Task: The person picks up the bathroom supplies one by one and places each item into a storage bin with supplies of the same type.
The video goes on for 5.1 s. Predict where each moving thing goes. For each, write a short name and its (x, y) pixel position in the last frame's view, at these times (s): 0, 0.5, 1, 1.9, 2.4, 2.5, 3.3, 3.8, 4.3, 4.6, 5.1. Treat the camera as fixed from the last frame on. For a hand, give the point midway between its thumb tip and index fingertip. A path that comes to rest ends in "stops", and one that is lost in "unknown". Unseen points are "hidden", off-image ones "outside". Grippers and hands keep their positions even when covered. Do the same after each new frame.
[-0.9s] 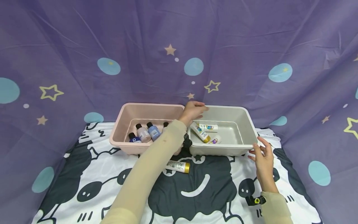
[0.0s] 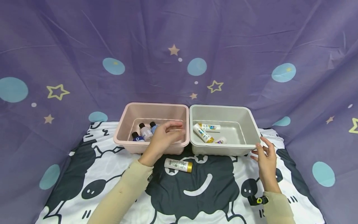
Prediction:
white tube with yellow cap: (178, 165) (178, 165) (178, 165) (178, 166) (179, 166) (179, 166) (181, 166) (192, 170) (199, 156) (204, 140) (216, 115)
left hand: (180, 128) (172, 150) (166, 157) (164, 161) (164, 162) (164, 162) (168, 159) (177, 162) (182, 147) (187, 132) (201, 108)

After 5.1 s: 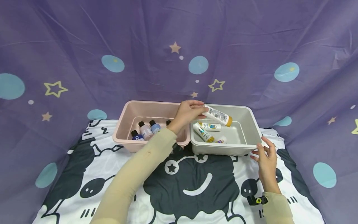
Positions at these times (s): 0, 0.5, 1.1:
white tube with yellow cap: (217, 115) (224, 112) (221, 114)
left hand: (202, 107) (212, 104) (212, 105)

